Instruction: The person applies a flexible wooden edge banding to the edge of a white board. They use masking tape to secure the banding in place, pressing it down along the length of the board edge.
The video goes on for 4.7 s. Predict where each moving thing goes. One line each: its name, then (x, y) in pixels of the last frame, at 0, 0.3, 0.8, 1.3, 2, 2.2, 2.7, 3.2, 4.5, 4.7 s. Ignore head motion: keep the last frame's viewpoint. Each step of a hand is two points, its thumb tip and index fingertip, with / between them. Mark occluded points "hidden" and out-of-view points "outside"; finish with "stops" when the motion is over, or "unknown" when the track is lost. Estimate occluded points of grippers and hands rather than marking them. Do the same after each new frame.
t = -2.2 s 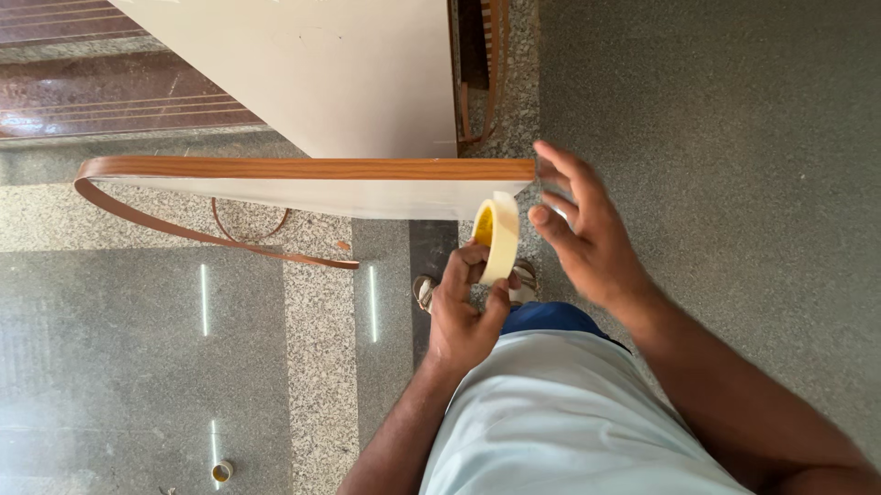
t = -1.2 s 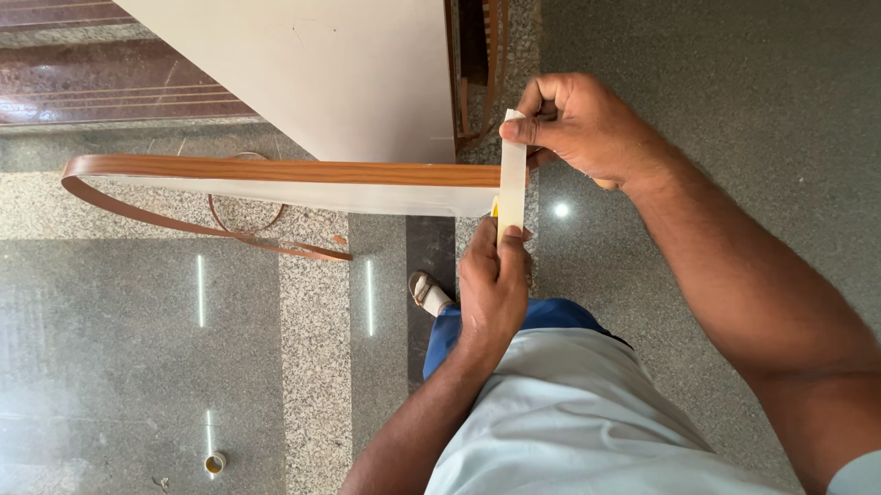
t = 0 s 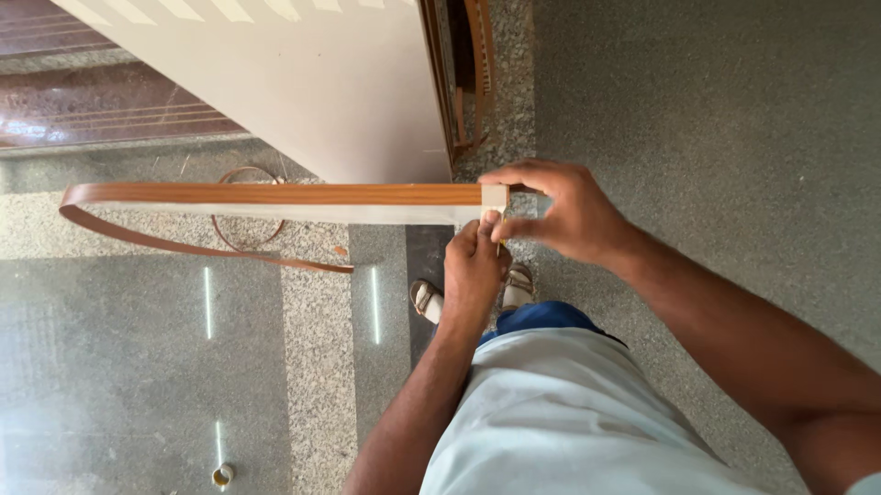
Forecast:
masking tape roll: (497, 234) (497, 238) (527, 261) (423, 215) (416, 209) (418, 207) (405, 203) (429, 121) (453, 127) (454, 129)
white board: (317, 210) (315, 211) (325, 216) (346, 201) (343, 203) (337, 200) (316, 203) (372, 195) (416, 185) (419, 186)
wood-grain edge banding strip: (193, 193) (184, 194) (198, 199) (241, 180) (244, 182) (234, 170) (211, 174) (220, 168) (215, 159) (207, 161)
left hand: (491, 214)/(504, 245) (490, 217)/(510, 237) (506, 234)/(522, 242) (474, 230)/(448, 201) (469, 225)/(445, 182) (468, 225)/(445, 182) (460, 219)/(431, 188) (463, 165)/(438, 123) (478, 174)/(458, 127) (475, 175)/(457, 136)
right hand: (495, 222)/(487, 181) (485, 219)/(485, 186) (489, 215)/(493, 186) (509, 233)/(526, 176) (509, 249)/(527, 179) (507, 216)/(518, 161) (498, 197)/(503, 161) (482, 162)/(496, 154) (520, 190)/(541, 167) (522, 188)/(541, 170)

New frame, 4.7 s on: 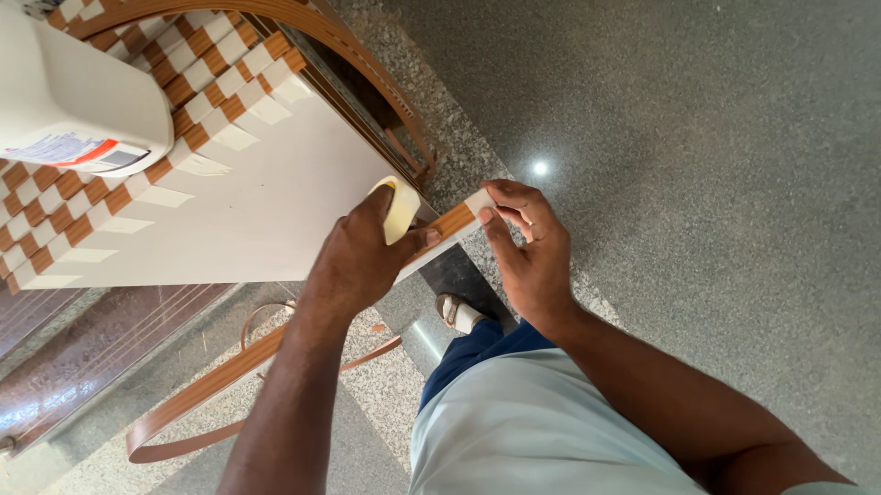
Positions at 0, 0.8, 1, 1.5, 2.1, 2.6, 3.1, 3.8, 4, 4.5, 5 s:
masking tape roll: (396, 209) (442, 291) (452, 296) (447, 272) (460, 255) (461, 258) (458, 282) (429, 267) (431, 262) (441, 257) (443, 258)
white board: (401, 272) (296, 351) (291, 350) (318, 341) (328, 330) (325, 339) (331, 331) (336, 325) stops
wood-grain edge banding strip: (220, 377) (183, 410) (164, 414) (196, 402) (211, 381) (208, 397) (202, 394) (211, 379) stops
left hand: (438, 235)/(403, 210) (476, 315)/(481, 307) (480, 302)/(481, 300) (448, 271)/(475, 272) (440, 240)/(477, 253) (442, 249)/(475, 250) (480, 276)/(487, 273) (430, 271)/(458, 275) (432, 265)/(460, 265) (423, 243)/(457, 250) (431, 252)/(464, 251)
right hand: (483, 218)/(488, 192) (459, 290)/(428, 245) (442, 272)/(437, 259) (397, 213)/(403, 198) (411, 223)/(402, 218) (436, 256)/(435, 219) (458, 253)/(410, 217) (374, 207)/(384, 196) (388, 212)/(403, 201) (401, 223)/(415, 216) (414, 257)/(408, 213)

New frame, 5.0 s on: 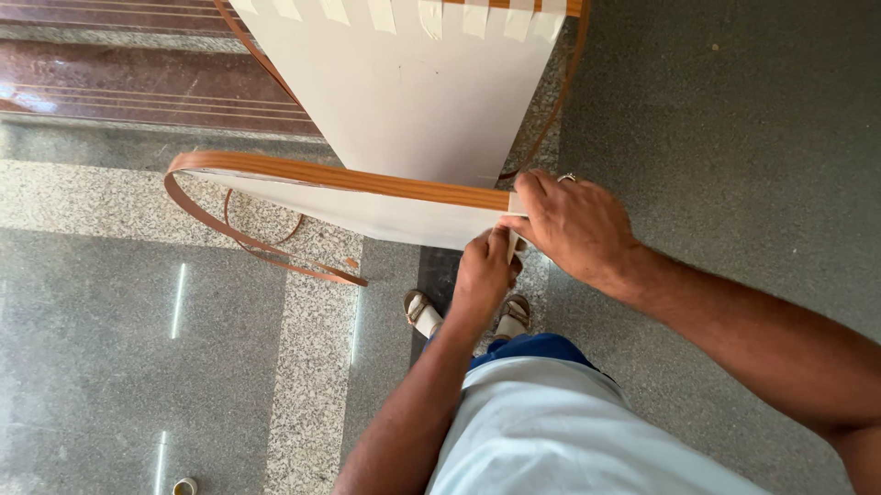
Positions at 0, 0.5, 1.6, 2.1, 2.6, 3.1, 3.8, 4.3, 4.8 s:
masking tape roll: (508, 245) outside hidden hidden hidden hidden hidden hidden hidden
white board: (406, 219) (399, 215) (290, 231) (227, 213) (216, 211) (217, 213) (200, 203) (176, 212) (164, 203)
wood-grain edge banding strip: (289, 169) (327, 164) (162, 180) (123, 180) (108, 176) (103, 175) (99, 175) (85, 177) (83, 170)
left hand: (506, 233)/(526, 255) (315, 34)/(310, 36) (177, 192)/(180, 169) (183, 197)/(186, 172) (179, 190)/(170, 159) (199, 211)/(172, 165) (206, 215)/(178, 165) (192, 204)/(175, 163) (205, 211)/(179, 165)
right hand: (504, 223)/(531, 190) (471, 229)/(508, 176) (184, 199)/(191, 165) (180, 188)/(197, 168) (185, 180)/(222, 164) (208, 184)/(216, 149) (207, 201)/(194, 136) (196, 187)/(204, 159) (177, 179)/(199, 158)

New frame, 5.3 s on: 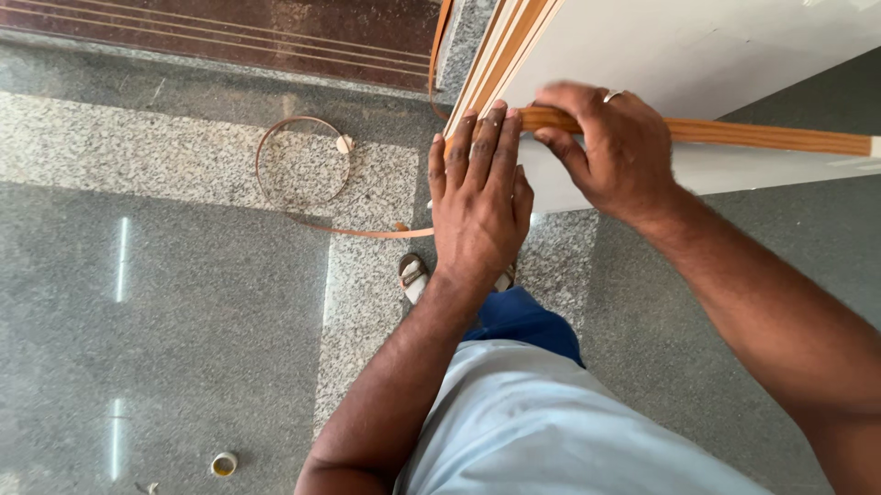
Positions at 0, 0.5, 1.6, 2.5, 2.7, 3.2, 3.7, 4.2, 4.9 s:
white board: (709, 168) (704, 156) (778, 168) (757, 174) (754, 172) (754, 170) (756, 172) (751, 171) (747, 164)
wood-grain edge banding strip: (537, 118) (526, 116) (553, 121) (562, 86) (565, 85) (561, 92) (574, 90) (570, 85) (545, 104)
left hand: (514, 171)/(510, 114) (516, 178)/(511, 110) (500, 142)/(493, 103) (582, 101)/(516, 81) (583, 92)/(530, 73) (596, 94)/(512, 65) (583, 92)/(540, 62) (577, 98)/(549, 46) (508, 149)/(496, 117)
right hand: (536, 134)/(546, 92) (530, 130)/(545, 122) (560, 143)/(556, 98) (581, 102)/(564, 73) (575, 104)/(560, 79) (581, 99)/(567, 76) (576, 110)/(566, 86) (569, 117)/(562, 90) (553, 130)/(549, 92)

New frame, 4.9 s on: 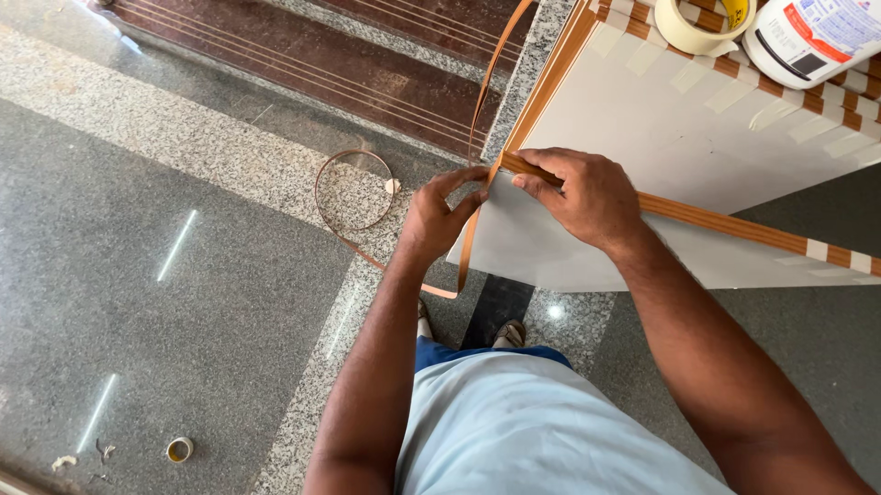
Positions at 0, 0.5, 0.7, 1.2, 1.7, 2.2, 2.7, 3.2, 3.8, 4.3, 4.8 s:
masking tape roll: (703, 18) (703, 18) (703, 18) (703, 18) (726, 28) (754, 324) (766, 315) (772, 304) (740, 301) (737, 308) (746, 320)
white board: (677, 256) (682, 250) (695, 256) (652, 258) (683, 257) (656, 253) (662, 264) (662, 264) (673, 282) (672, 277) (667, 274)
wood-grain edge banding strip: (509, 162) (511, 167) (519, 167) (584, 197) (683, 209) (637, 197) (654, 214) (654, 214) (615, 226) (618, 222) (607, 216)
left hand: (486, 198)/(484, 172) (484, 191)/(485, 166) (480, 198)/(482, 164) (558, 129)/(558, 117) (689, 41)/(707, 13) (752, 359)/(745, 323) (775, 318)/(755, 336) (767, 303)/(755, 318) (742, 287)/(733, 315) (730, 287)/(730, 312) (762, 339)/(753, 325)
right hand: (513, 184)/(521, 158) (518, 189)/(526, 161) (525, 199)/(533, 161) (686, 229)/(689, 190) (838, 253)/(811, 206) (803, 282)/(803, 243) (820, 248)/(801, 251) (778, 236)/(779, 234) (767, 275)/(755, 270) (752, 292)/(784, 263) (765, 304)/(779, 245)

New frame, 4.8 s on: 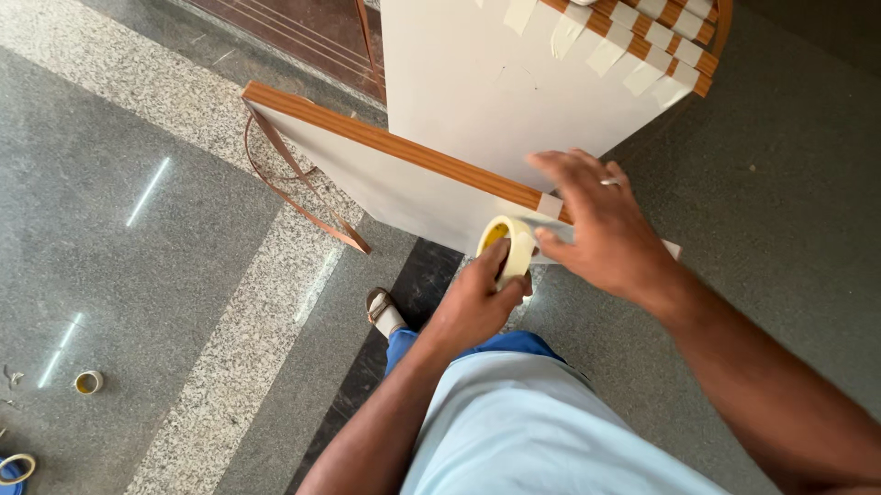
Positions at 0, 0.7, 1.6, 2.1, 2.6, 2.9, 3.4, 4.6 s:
masking tape roll: (505, 252) (503, 217) (510, 229) (505, 229) (513, 250) (486, 230) (476, 208) (478, 218)
wood-grain edge banding strip: (317, 115) (325, 103) (337, 121) (336, 124) (339, 119) (334, 111) (334, 111) (334, 120)
left hand: (528, 276)/(529, 263) (515, 215)/(511, 237) (517, 211)/(515, 248) (511, 214)/(517, 247) (516, 254)/(521, 269) (506, 255)/(512, 259) (483, 215)/(494, 237) (477, 205)/(492, 240)
right hand: (535, 239)/(540, 172) (526, 146)/(539, 149) (522, 194)/(527, 179) (506, 208)/(532, 186) (513, 214)/(536, 182) (507, 225)/(511, 193) (505, 136)/(515, 144) (479, 201)/(511, 170)

